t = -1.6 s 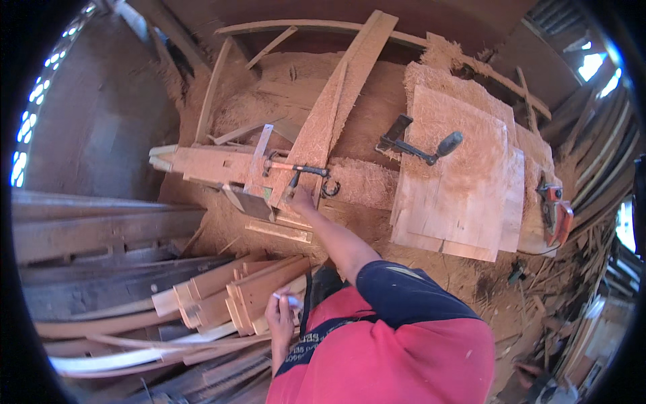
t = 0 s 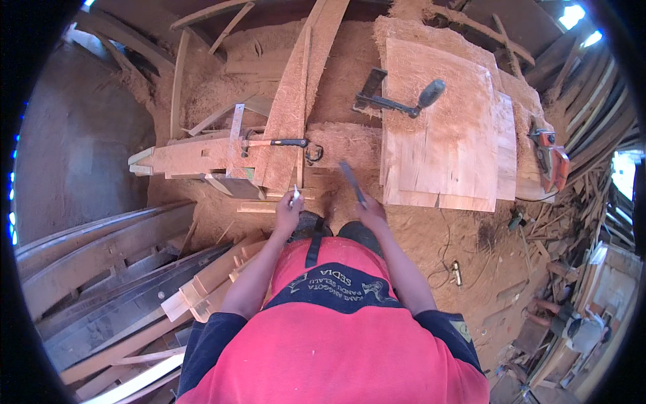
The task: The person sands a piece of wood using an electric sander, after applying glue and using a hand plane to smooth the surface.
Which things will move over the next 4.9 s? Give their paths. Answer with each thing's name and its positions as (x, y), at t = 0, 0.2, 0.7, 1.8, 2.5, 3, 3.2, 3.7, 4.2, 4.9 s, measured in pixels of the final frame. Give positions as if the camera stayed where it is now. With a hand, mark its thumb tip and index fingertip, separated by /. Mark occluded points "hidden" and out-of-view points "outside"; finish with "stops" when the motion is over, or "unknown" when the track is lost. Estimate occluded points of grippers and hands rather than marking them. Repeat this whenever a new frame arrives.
small white glue bottle: (295, 196) (314, 190) (334, 180) hidden hidden (307, 224) (289, 249) (280, 266) (266, 264) (255, 257)
dark-handled steel chisel: (353, 184) (354, 186) (343, 178) (337, 179) (331, 174) (317, 188) (276, 166) (267, 155) hidden hidden
left hand: (303, 196)/(302, 196) (317, 190)/(315, 188) (337, 178)/(335, 175) (334, 181)/(335, 173) (334, 180)/(337, 175) (311, 223)/(307, 219) (295, 247)/(290, 243) (283, 262)/(281, 260) (268, 260)/(268, 260) (257, 253)/(259, 252)
right hand: (357, 205)/(359, 189) (363, 212)/(370, 196) (352, 210)/(360, 195) (344, 209)/(346, 195) (333, 195)/(334, 188) (339, 209)/(340, 195) (301, 178)/(300, 167) (296, 158)/(290, 148) (229, 132)/(229, 131) (228, 134)/(229, 135)

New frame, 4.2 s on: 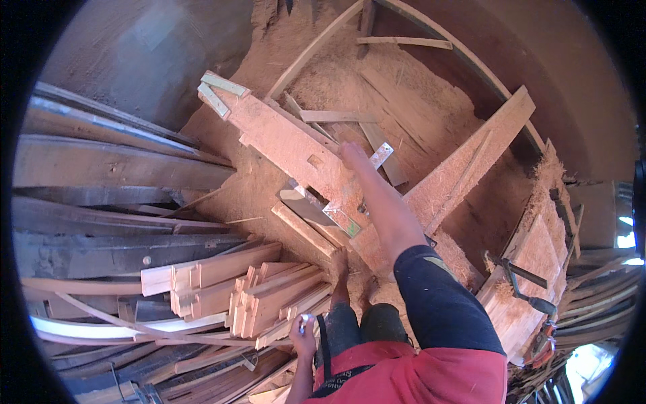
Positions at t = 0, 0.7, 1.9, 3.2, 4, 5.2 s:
small white glue bottle: (305, 321) (298, 309) (422, 331) (446, 349) (446, 352) (446, 356)
left hand: (310, 319)/(308, 317) (303, 307)/(304, 306) (424, 334)/(423, 328) (447, 351)/(447, 346) (447, 354)/(449, 348) (447, 357)/(449, 351)
right hand: (343, 153)/(342, 150) (341, 153)/(338, 154) (458, 354)/(474, 344) (467, 350)/(487, 338) (468, 354)/(479, 341) (462, 360)/(473, 346)

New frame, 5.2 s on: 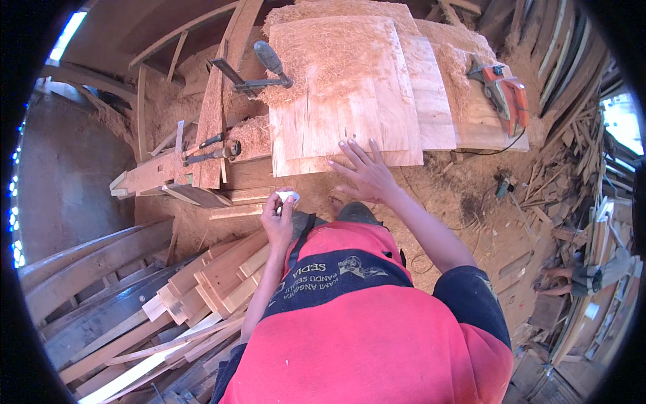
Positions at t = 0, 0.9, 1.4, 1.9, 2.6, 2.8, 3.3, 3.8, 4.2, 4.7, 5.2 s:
right hand: (338, 189)/(332, 165) (338, 188)/(339, 166) (319, 192)/(318, 164) (332, 185)/(338, 155) (338, 187)/(345, 156) (330, 189)/(340, 157) (331, 189)/(343, 157) (324, 190)/(334, 159) (320, 203)/(321, 170) unknown

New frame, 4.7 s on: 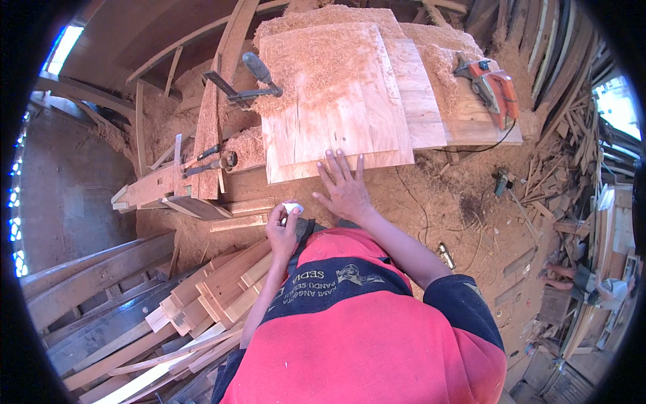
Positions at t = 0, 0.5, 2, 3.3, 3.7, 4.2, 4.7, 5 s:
small white glue bottle: (293, 208) (292, 206) (305, 198) (345, 158) stops
left hand: (295, 209)/(294, 202) (295, 208)/(293, 201) (307, 201)/(305, 192) (273, 248)/(271, 249) stops

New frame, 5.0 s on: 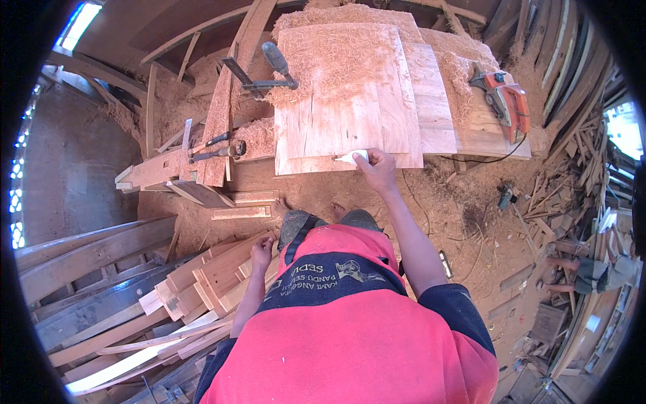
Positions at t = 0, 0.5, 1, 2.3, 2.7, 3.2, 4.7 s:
small white glue bottle: (355, 157) (354, 159) (355, 160) (352, 162) (353, 160) (353, 161) (382, 145)
left hand: (271, 238)/(269, 240) (271, 239)/(269, 240) (271, 240)/(269, 241) (271, 239)/(269, 241) (271, 239)/(269, 241) (271, 240)/(269, 241) (256, 230)/(257, 225)
right hand: (357, 154)/(358, 155) (355, 157)/(356, 157) (354, 158)/(357, 159) (352, 161)/(356, 162) (352, 160)/(355, 161) (352, 159)/(356, 161) (390, 145)/(385, 139)

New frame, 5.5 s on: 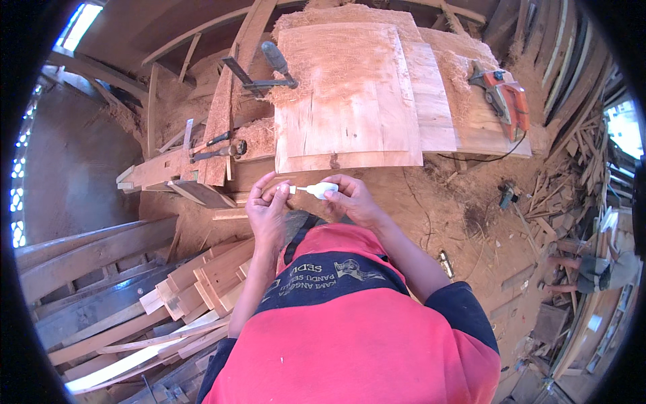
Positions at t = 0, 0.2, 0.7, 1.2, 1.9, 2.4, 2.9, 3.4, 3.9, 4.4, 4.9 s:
small white glue bottle: (321, 190) (317, 192) (307, 207) (308, 205) (253, 199) (215, 182) hidden hidden hidden hidden hidden
left hand: (283, 187)/(274, 174) (283, 187)/(274, 176) (288, 198)/(286, 193) (289, 196)/(288, 191) (261, 198)/(259, 198) (218, 179)/(215, 179) (214, 173)/(210, 174) (251, 198)/(246, 202) (356, 197)/(348, 197) (379, 162)/(380, 168) (378, 162)/(375, 168)
right hand: (327, 193)/(321, 185) (322, 196)/(317, 189) (304, 212)/(304, 210) (299, 214)/(306, 203) (297, 213)/(297, 202) (408, 253)/(411, 254) (358, 225)/(364, 221) (407, 229)/(408, 229) (473, 178)/(473, 174) (480, 142)/(478, 140) (467, 128)/(466, 124)

